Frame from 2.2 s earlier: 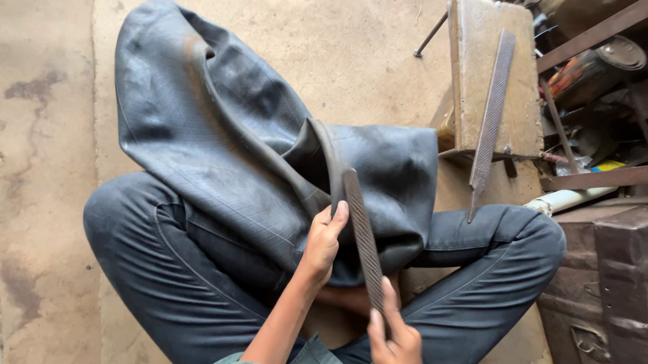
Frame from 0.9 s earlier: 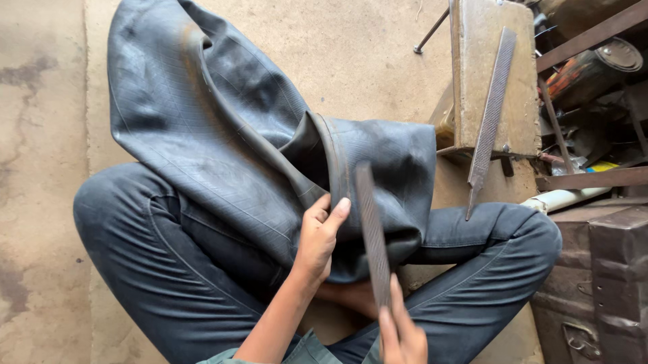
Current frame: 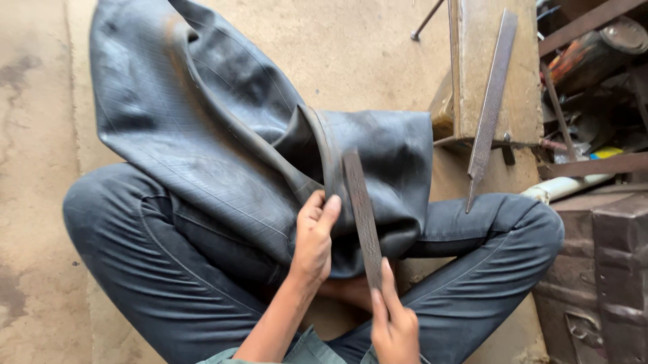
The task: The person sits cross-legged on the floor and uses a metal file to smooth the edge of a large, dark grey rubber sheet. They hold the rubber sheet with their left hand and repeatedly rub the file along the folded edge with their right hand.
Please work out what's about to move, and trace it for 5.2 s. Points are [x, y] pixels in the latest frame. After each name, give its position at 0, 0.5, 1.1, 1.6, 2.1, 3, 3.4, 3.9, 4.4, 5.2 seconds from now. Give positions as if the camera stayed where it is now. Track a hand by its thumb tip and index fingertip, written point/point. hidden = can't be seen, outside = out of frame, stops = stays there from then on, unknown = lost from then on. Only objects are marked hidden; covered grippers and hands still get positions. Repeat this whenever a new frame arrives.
dark metal rasp file: [364, 224] [369, 231] [376, 182] [369, 166] [382, 259] [369, 179] [371, 256] [385, 173] [367, 187] [367, 156]
left hand: [337, 198]/[344, 198] [340, 202]/[346, 201] [344, 206]/[348, 208] [347, 210]/[344, 221] [341, 204]/[344, 208] [348, 214]/[352, 215] [338, 208]/[344, 207] [342, 213]/[345, 219] [343, 213]/[345, 218] [344, 212]/[338, 224]
right hand: [379, 294]/[388, 263] [390, 301]/[393, 267] [381, 262]/[389, 228] [378, 253]/[385, 219] [401, 314]/[403, 283] [379, 269]/[385, 231] [393, 317]/[397, 278] [381, 262]/[389, 227] [377, 273]/[384, 238] [369, 248]/[383, 212]

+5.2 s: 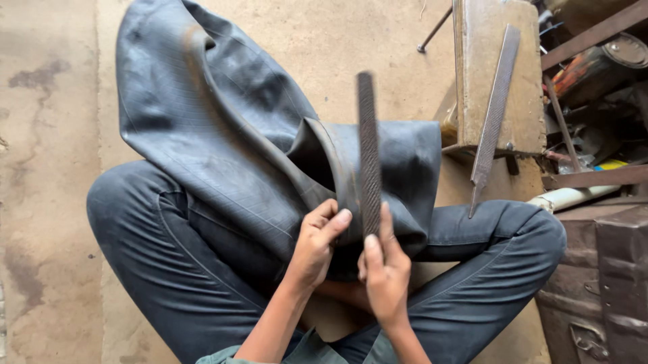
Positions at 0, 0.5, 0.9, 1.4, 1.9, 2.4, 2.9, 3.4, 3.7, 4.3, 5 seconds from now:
dark metal rasp file: [370, 159] [370, 240] [372, 176] [352, 152] [370, 250] [374, 202] [380, 158] [370, 212] [387, 175] [386, 168] [374, 167]
left hand: [347, 212]/[341, 224] [338, 210]/[341, 218] [344, 209]/[338, 224] [341, 209]/[340, 220] [335, 204]/[337, 213] [340, 210]/[342, 215] [345, 214]/[343, 219] [342, 215]/[338, 221] [347, 215]/[343, 219] [353, 235]/[356, 214] [354, 231]/[359, 213]
right hand: [372, 248]/[385, 213] [386, 309]/[395, 274] [378, 259]/[385, 225] [363, 248]/[371, 215] [385, 314]/[394, 283] [381, 280]/[390, 246] [374, 234]/[386, 204] [377, 281]/[390, 247] [385, 251]/[398, 214] [385, 246]/[396, 207] [375, 246]/[385, 208]

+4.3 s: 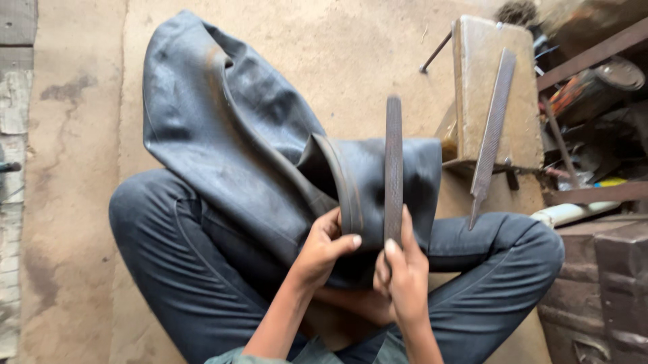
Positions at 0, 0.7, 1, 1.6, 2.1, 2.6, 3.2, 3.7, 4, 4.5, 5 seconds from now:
dark metal rasp file: [393, 176] [381, 174] [380, 244] [388, 184] [380, 206] [398, 285] [390, 231] [396, 169] [389, 261] [384, 172] [382, 253]
left hand: [359, 238]/[362, 218] [360, 234]/[365, 218] [356, 229]/[351, 222] [358, 239]/[362, 223] [360, 245]/[369, 225] [358, 237]/[365, 221] [359, 236]/[367, 218] [364, 240]/[373, 229] [357, 225]/[365, 217] [363, 241]/[370, 213] [362, 234]/[371, 218]
right hand: [389, 251]/[401, 214] [380, 251]/[391, 214] [393, 314]/[396, 275] [386, 267]/[395, 229] [389, 285]/[397, 249] [413, 336]/[416, 309] [395, 306]/[401, 265] [395, 256]/[403, 218] [406, 334]/[414, 292] [390, 256]/[395, 215] [398, 325]/[403, 288]

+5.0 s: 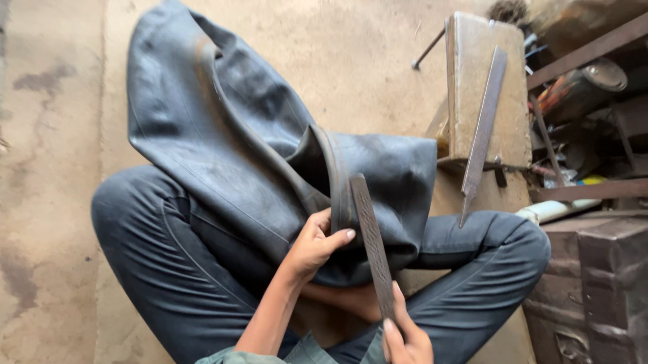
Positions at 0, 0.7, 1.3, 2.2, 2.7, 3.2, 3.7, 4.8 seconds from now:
dark metal rasp file: [374, 251] [380, 281] [373, 239] [374, 264] [374, 197] [367, 198] [391, 273] [349, 184]
right hand: [390, 322]/[394, 285] [401, 337]/[400, 306] [390, 300]/[391, 267] [388, 330]/[390, 298] [387, 274]/[387, 244] [379, 274]/[382, 243] [406, 325]/[407, 292] [368, 258]/[373, 223]

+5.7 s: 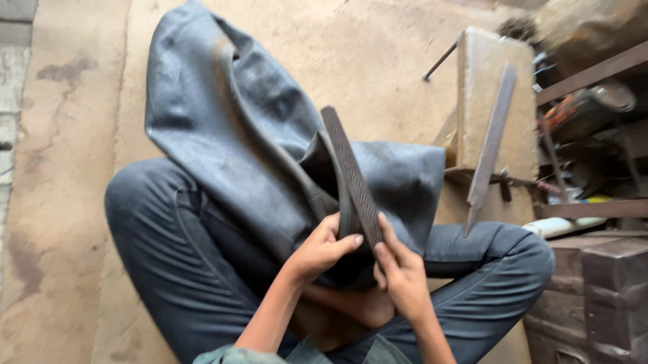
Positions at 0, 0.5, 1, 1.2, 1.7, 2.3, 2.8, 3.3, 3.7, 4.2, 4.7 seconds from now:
dark metal rasp file: [354, 182] [383, 251] [386, 233] [387, 262] [364, 214] [357, 195] [376, 233] [384, 255] [349, 187] [385, 262] [379, 225]
left hand: [361, 240]/[371, 223] [358, 240]/[368, 224] [360, 242]/[370, 220] [357, 240]/[367, 219] [360, 250]/[369, 226] stops
right hand: [379, 253]/[381, 220] [399, 327]/[403, 296] [401, 307]/[403, 275] [401, 334]/[405, 299] [387, 291]/[388, 260] [379, 268]/[382, 236] [392, 303]/[395, 269] [405, 323]/[405, 290] [379, 258]/[380, 225] [404, 337]/[410, 301] [385, 301]/[394, 268]

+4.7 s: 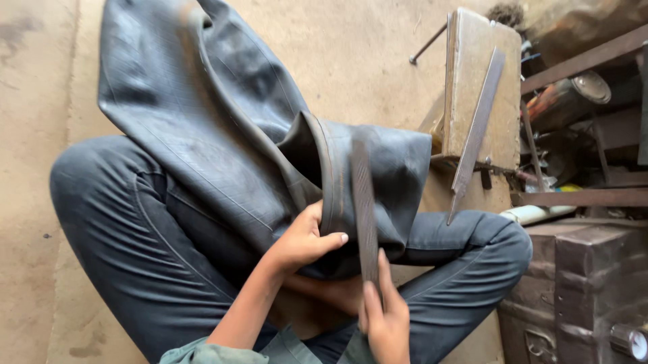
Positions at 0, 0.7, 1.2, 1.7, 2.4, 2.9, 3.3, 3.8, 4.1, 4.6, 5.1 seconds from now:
dark metal rasp file: [366, 215] [376, 195] [351, 211] [362, 245] [381, 197] [378, 164] [361, 253] [361, 182] [360, 255] [380, 219] [372, 183]
left hand: [346, 241]/[356, 216] [347, 245]/[359, 218] [343, 241]/[352, 220] [341, 225]/[351, 210] [341, 227]/[350, 202] [343, 231]/[352, 208] [338, 227]/[350, 202] [340, 228]/[351, 205] [339, 227]/[351, 207] [342, 226]/[352, 207] [344, 232]/[354, 214]
right hand: [369, 292]/[380, 259] [371, 276]/[382, 243] [356, 290]/[367, 259] [379, 318]/[383, 284] [374, 280]/[386, 248] [360, 245]/[375, 217] [364, 325]/[374, 293] [357, 261]/[369, 231] [365, 322]/[374, 289] [371, 291]/[384, 261] [363, 261]/[373, 230]

